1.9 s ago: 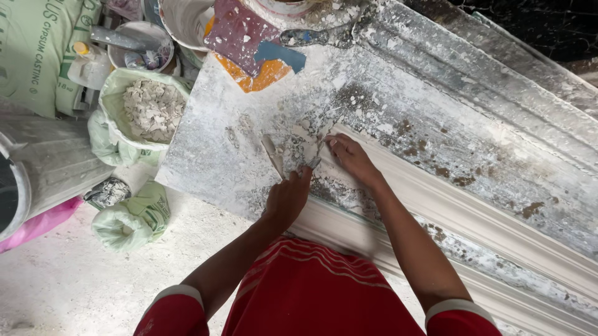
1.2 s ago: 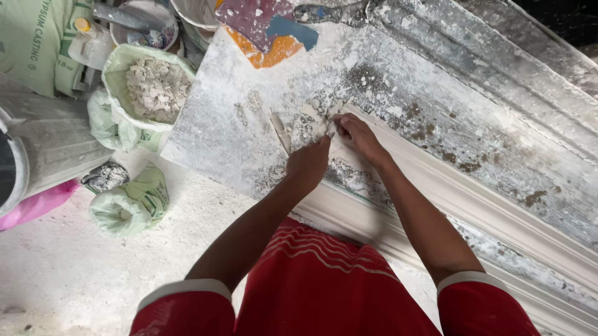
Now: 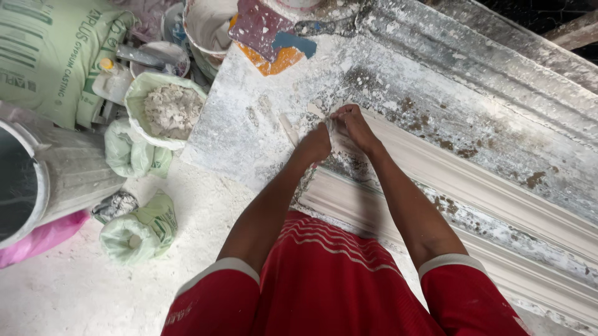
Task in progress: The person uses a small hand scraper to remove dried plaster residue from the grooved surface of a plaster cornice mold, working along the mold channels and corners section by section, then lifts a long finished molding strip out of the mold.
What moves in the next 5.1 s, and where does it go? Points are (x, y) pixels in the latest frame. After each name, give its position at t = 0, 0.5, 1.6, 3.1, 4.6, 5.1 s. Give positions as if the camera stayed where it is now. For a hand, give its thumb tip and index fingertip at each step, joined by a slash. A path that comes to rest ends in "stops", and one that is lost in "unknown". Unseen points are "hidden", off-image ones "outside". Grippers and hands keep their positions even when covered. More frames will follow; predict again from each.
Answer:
small metal hand scraper: (329, 125) (323, 131) (328, 122) (334, 120) (332, 106) (330, 110)
left hand: (325, 141)/(324, 130) (319, 152)/(315, 140) (314, 139)/(314, 128) (321, 136)/(323, 125) (322, 124)/(324, 118) (324, 128)/(323, 113)
right hand: (342, 113)/(339, 110) (330, 114)/(330, 121) (341, 115)/(342, 115) (344, 111)/(344, 110) (344, 106)/(344, 103) (343, 102)/(345, 101)

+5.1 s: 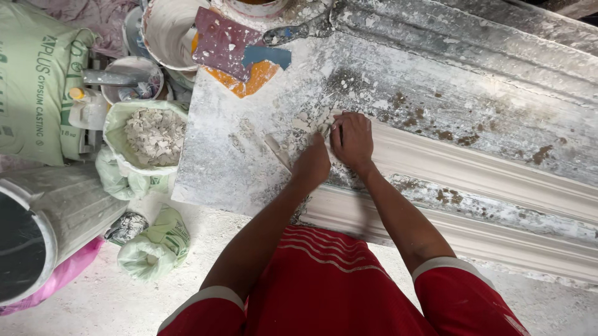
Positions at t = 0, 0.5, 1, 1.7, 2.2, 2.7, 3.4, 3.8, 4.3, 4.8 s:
small metal hand scraper: (323, 133) (315, 137) (326, 132) (317, 163) (330, 126) (326, 135) (321, 146) (326, 141) stops
left hand: (320, 153)/(316, 137) (312, 156)/(306, 140) (315, 150)/(315, 135) (340, 142)/(331, 129) (320, 143)/(318, 133) (349, 130)/(339, 121) (313, 164)/(310, 155) (313, 159)/(313, 148) (331, 150)/(326, 146) (320, 158)/(318, 143)
right hand: (335, 126)/(338, 124) (331, 140)/(338, 137) (337, 141)/(339, 141) (338, 146)/(341, 134) (344, 141)/(347, 140) (337, 144)/(342, 132) (347, 140)/(349, 134) (346, 144)/(347, 131) stops

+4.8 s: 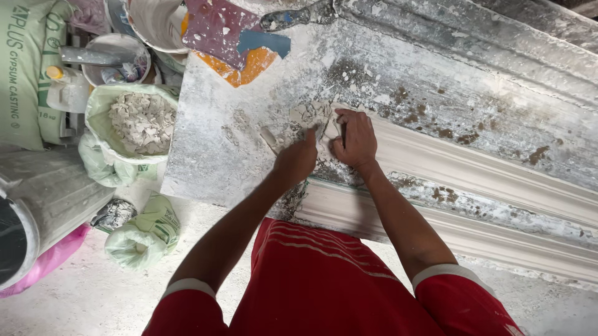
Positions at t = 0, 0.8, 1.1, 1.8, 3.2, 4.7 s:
small metal hand scraper: (320, 131) (323, 123) (331, 112) (320, 118) (372, 177) (393, 209)
left hand: (312, 150)/(310, 134) (315, 139)/(313, 125) (330, 131)/(328, 122) (312, 127)/(308, 126) (358, 188)/(348, 167) (360, 205)/(358, 194)
right hand: (341, 138)/(342, 122) (346, 141)/(363, 118) (348, 142)/(366, 118) (348, 141)/(366, 115) (385, 204)/(383, 174) (387, 216)/(376, 196)

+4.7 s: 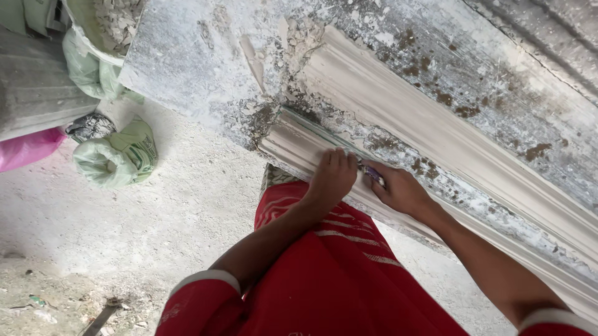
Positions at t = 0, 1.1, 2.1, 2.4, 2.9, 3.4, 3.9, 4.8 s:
small metal hand scraper: (365, 169) (307, 113) (363, 169) (344, 156) (393, 184) (459, 223) (522, 258) outside
left hand: (334, 163)/(335, 150) (278, 131)/(272, 104) (343, 148)/(352, 149) (325, 134)/(342, 139) (377, 159)/(400, 172) (446, 208)/(464, 210) (511, 245)/(515, 244) outside
right hand: (357, 174)/(352, 153) (319, 144)/(323, 121) (417, 228)/(453, 247) (413, 227)/(447, 245) (416, 240)/(448, 247) (459, 252)/(492, 270) (478, 277)/(505, 286) (565, 311)/(583, 319)

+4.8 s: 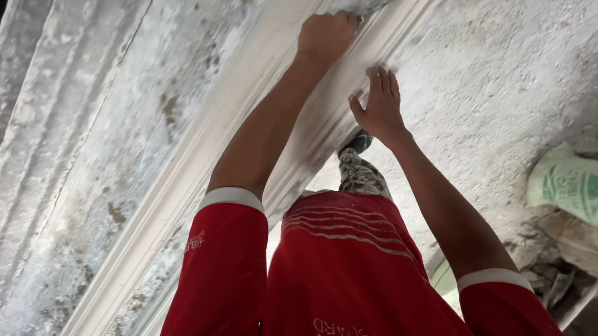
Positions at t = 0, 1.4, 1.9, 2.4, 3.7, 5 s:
small metal hand scraper: (361, 18) outside outside outside outside outside
left hand: (348, 28)/(348, 24) outside outside outside outside outside
right hand: (349, 100)/(368, 68) outside outside outside outside outside

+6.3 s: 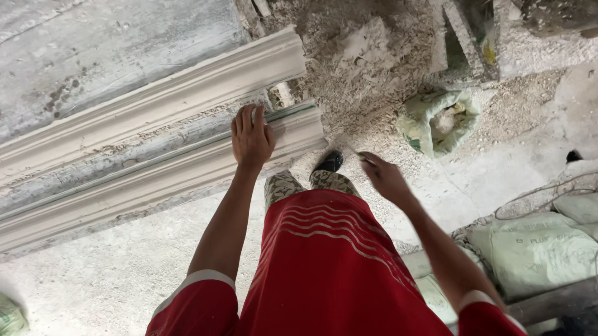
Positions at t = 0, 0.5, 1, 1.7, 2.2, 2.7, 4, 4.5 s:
small metal hand scraper: (349, 150) (342, 145) (353, 125) (343, 109) (357, 108) (319, 76) (350, 34) (200, 127)
left hand: (269, 119)/(264, 100) (267, 121)/(264, 102) (266, 120)/(260, 99) (262, 112)/(252, 92) (231, 45)/(214, 26) (229, 51)/(216, 31) (235, 45)/(215, 25) (209, 148)/(224, 138)
right hand: (358, 163)/(356, 153) (352, 152)/(351, 142) (359, 133)/(356, 125) (356, 120)/(355, 111) (350, 111)/(350, 101) (337, 95)/(336, 88) (356, 47)/(360, 27) (219, 137)/(226, 151)

